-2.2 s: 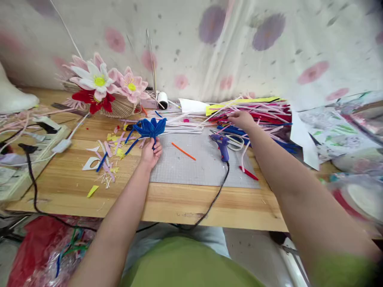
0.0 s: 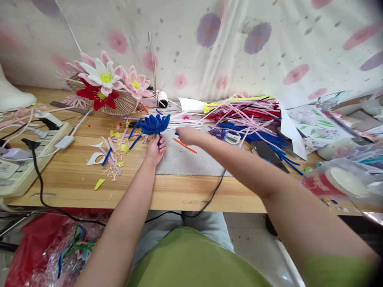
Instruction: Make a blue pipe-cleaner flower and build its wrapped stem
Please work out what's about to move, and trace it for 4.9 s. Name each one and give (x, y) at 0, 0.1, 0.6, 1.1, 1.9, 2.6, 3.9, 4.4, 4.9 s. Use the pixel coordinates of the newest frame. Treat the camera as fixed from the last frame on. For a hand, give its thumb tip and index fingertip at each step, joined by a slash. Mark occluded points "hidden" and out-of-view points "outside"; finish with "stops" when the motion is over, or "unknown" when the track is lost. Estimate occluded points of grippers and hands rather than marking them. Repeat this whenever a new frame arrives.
blue pipe-cleaner flower: (154, 125) (156, 126) (161, 127) (162, 126) (168, 128) (173, 128) (161, 128) stops
long blue pipe cleaner: hidden (195, 157) (210, 170) stops
purple hot glue gun: (219, 135) (219, 135) (219, 135) (219, 135) (221, 137) (202, 137) (220, 138) stops
white-handled scissors: (231, 138) (231, 138) (231, 138) (231, 138) (231, 138) (231, 138) (233, 136) (235, 136) (234, 128)
left hand: (160, 133)/(162, 136) (161, 134)/(163, 137) (164, 134)/(167, 137) (166, 134)/(168, 137) (171, 139)/(173, 136) (175, 139)/(177, 139) (175, 136)/(172, 136) (176, 136)/(173, 137) (172, 136)/(171, 137)
right hand: (179, 138)/(177, 137) (176, 142)/(176, 138) (217, 122)/(215, 123) (224, 122)/(222, 117) (218, 145)/(218, 143) (196, 143)/(194, 138) (235, 138)/(233, 133) (229, 136)/(229, 133) (226, 134)/(227, 128)

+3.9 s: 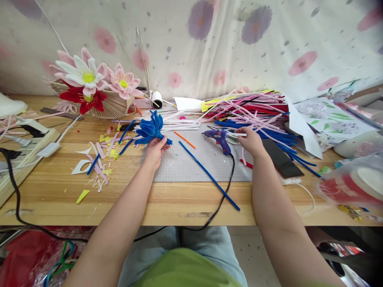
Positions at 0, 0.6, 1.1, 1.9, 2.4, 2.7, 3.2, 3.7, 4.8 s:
blue pipe-cleaner flower: (151, 130) (152, 131) (151, 132) (158, 132) (160, 133) (160, 133) (157, 129) (163, 131) (160, 131)
white-handled scissors: (235, 136) (236, 135) (233, 125) (187, 149) (184, 148) (183, 149) (189, 147) (184, 147) (184, 148)
right hand: (237, 138)/(234, 132) (230, 135)/(230, 132) (224, 133)/(225, 126) (187, 153)/(190, 145) (184, 153)/(190, 148) (184, 153)/(190, 148) (188, 148)/(192, 144) (186, 150)/(189, 146) (185, 151)/(188, 146)

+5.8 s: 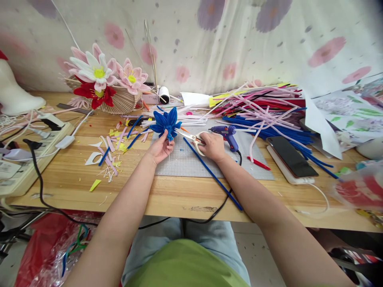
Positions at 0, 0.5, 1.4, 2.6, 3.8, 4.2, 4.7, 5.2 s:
blue pipe-cleaner flower: (166, 124) (163, 126) (170, 127) (169, 128) (162, 126) (157, 121) (155, 121) (161, 125)
long blue pipe cleaner: (212, 174) (212, 174) (212, 174) (212, 174) (212, 174) (212, 174) (212, 174) (222, 172)
white-handled scissors: (195, 141) (193, 141) (190, 144) (190, 145) (195, 140) (193, 139) (197, 139) (209, 153)
left hand: (169, 130)/(170, 135) (172, 137)/(171, 138) (174, 142)/(175, 138) (177, 139)/(178, 137) (172, 134)/(173, 133) (158, 129)/(163, 130) (158, 129)/(162, 127) (168, 131)/(173, 132)
right hand: (194, 143)/(199, 141) (194, 144)/(197, 140) (191, 147)/(196, 144) (193, 146)/(194, 140) (197, 142)/(199, 139) (196, 142)/(201, 138) (199, 140)/(199, 138) (200, 149)/(198, 145)

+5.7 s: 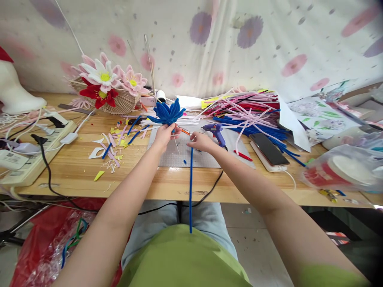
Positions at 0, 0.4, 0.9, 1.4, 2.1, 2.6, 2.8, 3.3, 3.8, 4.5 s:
blue pipe-cleaner flower: (167, 114) (166, 116) (188, 114) (205, 101) (198, 101) (186, 106) (187, 108) (175, 118) (159, 124) (165, 124)
long blue pipe cleaner: (191, 182) (200, 184) (218, 175) (231, 163) (223, 164) (211, 168) (212, 171) (201, 176) (196, 174) (200, 174)
left hand: (176, 123)/(178, 125) (174, 124)/(176, 127) (194, 124)/(195, 126) (226, 164)/(228, 157) (168, 151)/(166, 140) (186, 144)/(180, 135) (163, 139)/(154, 133) (162, 126)/(162, 128) (168, 132)/(171, 132) (165, 131)/(170, 133)
right hand: (189, 145)/(191, 141) (187, 147)/(186, 138) (189, 139)/(191, 135) (209, 121)/(215, 118) (202, 122)/(207, 118) (188, 125)/(195, 122) (188, 127)/(195, 124) (176, 133)/(180, 131) (168, 142)/(170, 139) (175, 136)/(179, 138)

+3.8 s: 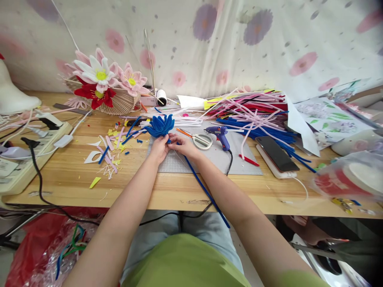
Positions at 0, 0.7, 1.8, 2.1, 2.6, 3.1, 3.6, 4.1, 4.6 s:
blue pipe-cleaner flower: (160, 127) (167, 126) (169, 131) (169, 130) (176, 130) (173, 129) (171, 128) (171, 128) (160, 125)
long blue pipe cleaner: (200, 182) (204, 181) (201, 177) (202, 172) (203, 173) (202, 173) (201, 173) (202, 171) (204, 171)
left hand: (169, 135)/(173, 135) (167, 135)/(171, 137) (176, 139)/(172, 144) (170, 137)/(170, 141) (176, 142)/(173, 145) (171, 139)/(171, 140) (170, 139)/(174, 135) (170, 140)/(175, 135) (172, 138)/(171, 135)
right hand: (170, 146)/(171, 142) (177, 139)/(181, 141) (172, 145)/(177, 142) (176, 143)/(180, 143) (176, 143)/(178, 146) (174, 144)/(176, 146) (176, 141)/(176, 145) (177, 140)/(178, 144) (179, 144)/(177, 147)

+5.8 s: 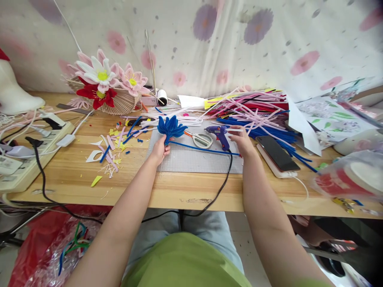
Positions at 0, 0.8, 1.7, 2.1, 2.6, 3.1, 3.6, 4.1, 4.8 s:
long blue pipe cleaner: (205, 151) (201, 158) (203, 160) (202, 160) (202, 160) (203, 160) (203, 160) (211, 147) (211, 144)
purple hot glue gun: (220, 134) (202, 134) (195, 140) (194, 140) (194, 139) (195, 140) (196, 138) (237, 125) (223, 130)
right hand: (230, 134)/(232, 129) (197, 139)/(198, 143) (189, 145)/(187, 140) (188, 146)/(187, 139) (189, 145)/(187, 140) (189, 145)/(189, 141) (190, 144)/(190, 141) (229, 127)/(227, 131) (212, 144)/(218, 144)

